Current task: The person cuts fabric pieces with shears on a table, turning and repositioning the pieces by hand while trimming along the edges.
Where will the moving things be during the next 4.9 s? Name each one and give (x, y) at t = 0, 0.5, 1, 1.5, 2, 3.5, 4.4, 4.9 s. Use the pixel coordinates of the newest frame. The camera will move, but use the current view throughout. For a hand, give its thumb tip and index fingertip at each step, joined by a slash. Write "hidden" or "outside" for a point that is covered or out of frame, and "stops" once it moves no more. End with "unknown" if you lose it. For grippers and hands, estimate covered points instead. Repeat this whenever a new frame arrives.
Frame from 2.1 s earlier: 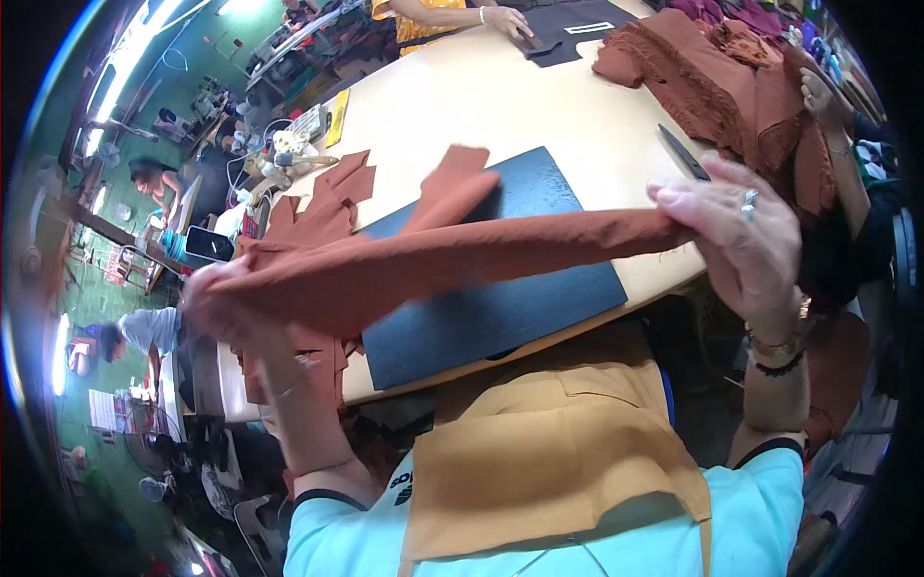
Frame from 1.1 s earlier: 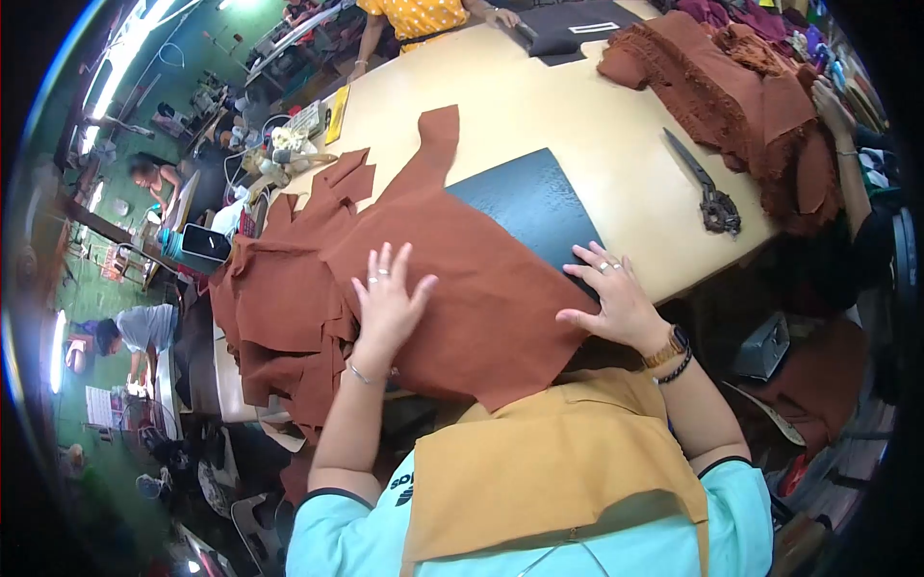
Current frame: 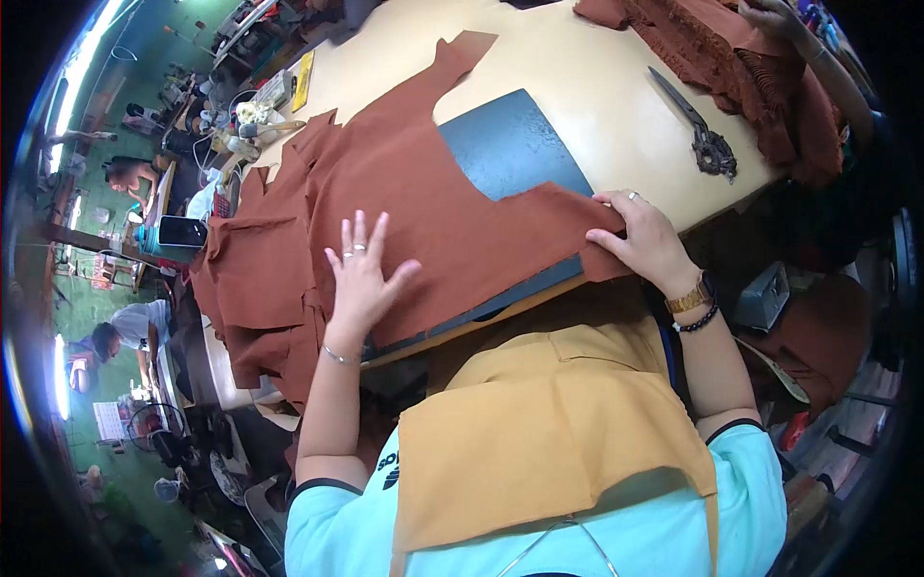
rust-brown fabric piece with two long straps: (411, 216) (412, 208) (419, 329) (410, 246) (415, 226) (390, 209) stops
large shears with wrapped handles: (699, 127) (699, 127) (699, 127) (699, 127) (699, 127) (620, 282) (612, 280) (618, 284)
left hand: (415, 270)/(380, 218) (412, 298)/(402, 272) (140, 308)/(154, 292) (403, 217)/(370, 181) (437, 211)/(409, 171) (540, 226)/(543, 201) unknown
right hand: (597, 233)/(604, 203) (619, 219)/(625, 215) (755, 266)/(742, 212) (573, 200)/(576, 173) (511, 268)/(515, 256) (635, 315)/(632, 328) (621, 315)/(623, 320) (627, 321)/(629, 328)

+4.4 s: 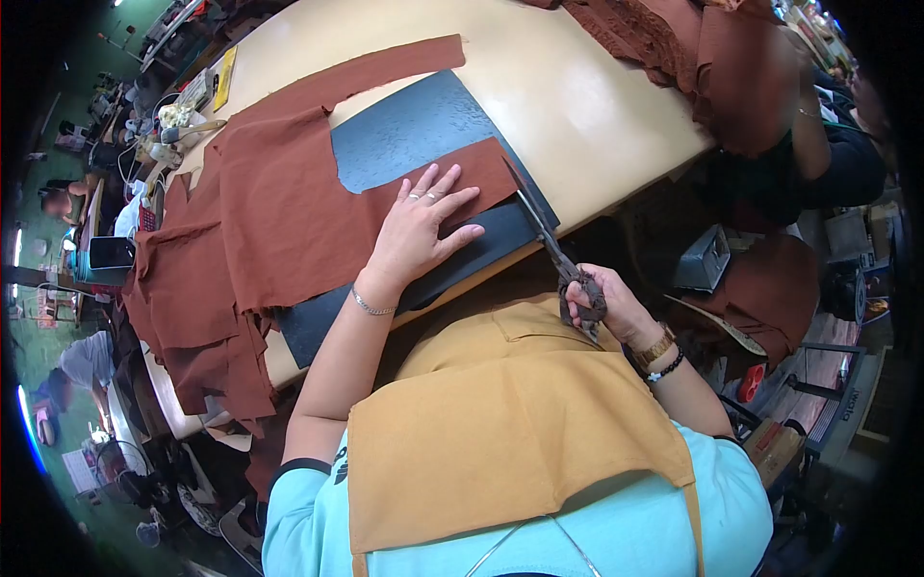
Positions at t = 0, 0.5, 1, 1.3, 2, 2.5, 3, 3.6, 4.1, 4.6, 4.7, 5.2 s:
rust-brown fabric piece with two long straps: (312, 202) (311, 202) (310, 203) (309, 204) (307, 207) (331, 176) (325, 158) (321, 177) (338, 188) (358, 180) (358, 181) hidden
large shears with wrapped handles: (554, 251) (561, 255) (553, 249) (545, 244) (552, 236) (612, 200) (586, 235) (541, 260) (518, 270) (511, 263) stops
right hand: (565, 288)/(568, 292) (572, 293)/(575, 300) (560, 286)/(564, 294) (550, 274)/(551, 281) (560, 259)/(558, 270) (641, 216)/(611, 239) (621, 255)/(606, 270) (582, 285)/(586, 295) (577, 270)/(570, 296) (565, 266)/(564, 285) (561, 270)/(564, 285) (562, 280)/(567, 291)

